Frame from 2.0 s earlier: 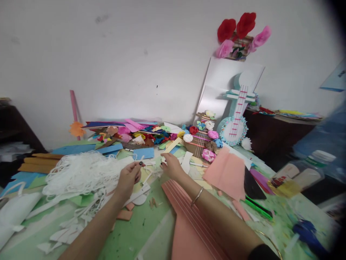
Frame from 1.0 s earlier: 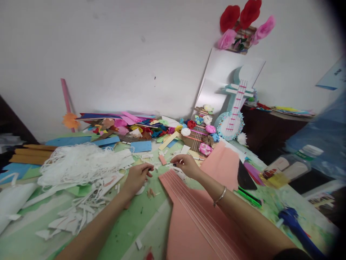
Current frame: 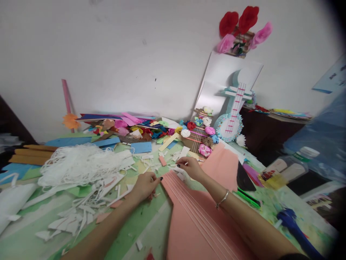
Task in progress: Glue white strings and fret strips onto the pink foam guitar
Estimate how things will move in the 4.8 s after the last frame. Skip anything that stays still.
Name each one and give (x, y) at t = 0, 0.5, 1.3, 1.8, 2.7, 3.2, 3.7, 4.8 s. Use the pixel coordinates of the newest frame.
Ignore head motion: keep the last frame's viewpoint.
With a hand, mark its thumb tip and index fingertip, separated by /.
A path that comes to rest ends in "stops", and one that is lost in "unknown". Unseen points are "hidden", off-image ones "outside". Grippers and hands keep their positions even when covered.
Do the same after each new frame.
small white foam strip: (182, 164) (177, 171) (177, 172) (169, 169) stops
pink foam guitar: (198, 222) (198, 222) (202, 231) (200, 224) stops
left hand: (162, 178)/(157, 184) (164, 178)/(159, 180) (169, 176)/(167, 172) (167, 172)/(166, 165) (168, 172)/(166, 165) (168, 172)/(165, 166) (167, 172)/(163, 168) (166, 173)/(163, 169)
right hand: (176, 163)/(177, 165) (177, 169)/(177, 170) (177, 171)/(178, 172) (176, 167)/(172, 167) (181, 166)/(174, 167) (178, 167)/(173, 169) (177, 166)/(175, 166) (175, 167)/(176, 165)

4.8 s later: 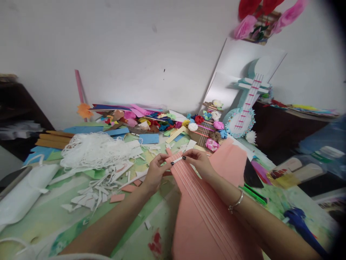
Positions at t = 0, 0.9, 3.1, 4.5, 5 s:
small white foam strip: (177, 160) (176, 162) (185, 168) (192, 184) (202, 198)
blue hot glue gun: (297, 219) (297, 219) (280, 206) (238, 206) (229, 189)
pink foam guitar: (208, 212) (207, 214) (214, 231) stops
left hand: (174, 163)/(171, 159) (173, 165)/(169, 162) (188, 169)/(185, 175) (195, 191)/(194, 189) (204, 207)/(198, 205)
right hand: (183, 158)/(184, 157) (185, 159)/(183, 158) (262, 212)/(252, 208) (225, 210)/(224, 205) (210, 201)/(215, 199)

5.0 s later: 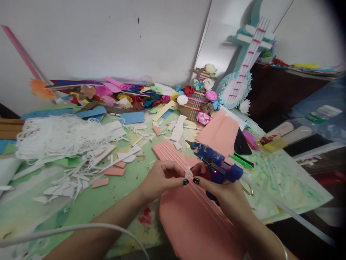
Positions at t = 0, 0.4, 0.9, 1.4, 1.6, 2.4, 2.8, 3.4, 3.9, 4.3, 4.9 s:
small white foam strip: (188, 174) (189, 182) (184, 174) (182, 170) (182, 170) (183, 170) (183, 171) (183, 171) (183, 173) (182, 171) (180, 169)
blue hot glue gun: (216, 162) (212, 162) (222, 172) (225, 186) (224, 186) (224, 188) (225, 188) (225, 188) (228, 190) (224, 193) (220, 199)
left hand: (189, 182)/(184, 180) (192, 185)/(190, 184) (185, 176)/(185, 176) (183, 172)/(184, 171) (184, 172)/(184, 172) (184, 173)/(183, 172) (185, 174)/(182, 173) (184, 175)/(182, 174) (186, 175)/(182, 175) (184, 174)/(180, 174) (182, 171)/(178, 173)
right hand: (195, 176)/(202, 173) (192, 174)/(197, 171) (205, 176)/(206, 175) (210, 191)/(222, 195) (211, 190)/(224, 197) (210, 191)/(224, 198) (212, 193)/(223, 199) (212, 193)/(225, 200) (214, 193)/(223, 198) (212, 196)/(222, 201) (213, 204)/(226, 211)

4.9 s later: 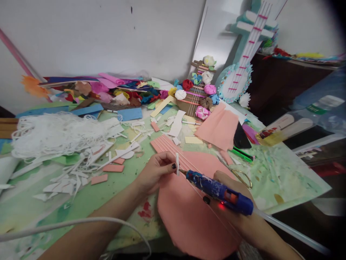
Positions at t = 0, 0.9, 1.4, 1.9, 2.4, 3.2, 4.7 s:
small white foam strip: (177, 164) (176, 165) (176, 168) (177, 170) (177, 169) (180, 174) (180, 174)
blue hot glue gun: (218, 192) (221, 187) (216, 179) (215, 177) (215, 182) (219, 175) (221, 179)
left hand: (180, 166)/(176, 167) (178, 167)/(177, 166) (180, 171)/(178, 170) (180, 172)/(178, 172) (182, 174)/(178, 174) (182, 177)/(180, 175) (182, 178)/(181, 175)
right hand: (211, 196)/(223, 203) (209, 195)/(220, 198) (208, 193)/(206, 183) (209, 192)/(205, 182) (210, 199)/(208, 191) (210, 187)/(207, 182) (211, 192)/(206, 185)

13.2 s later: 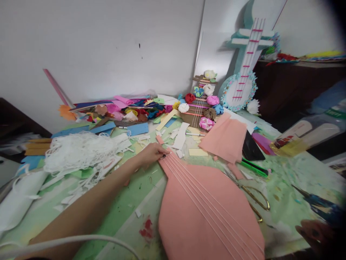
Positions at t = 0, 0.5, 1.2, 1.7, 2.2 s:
blue hot glue gun: (325, 208) (325, 208) (185, 148) (181, 156) (182, 158)
left hand: (161, 155)/(170, 155) (159, 157)/(161, 156) (155, 160)/(160, 158) (159, 157)/(161, 157) (160, 157)/(161, 157)

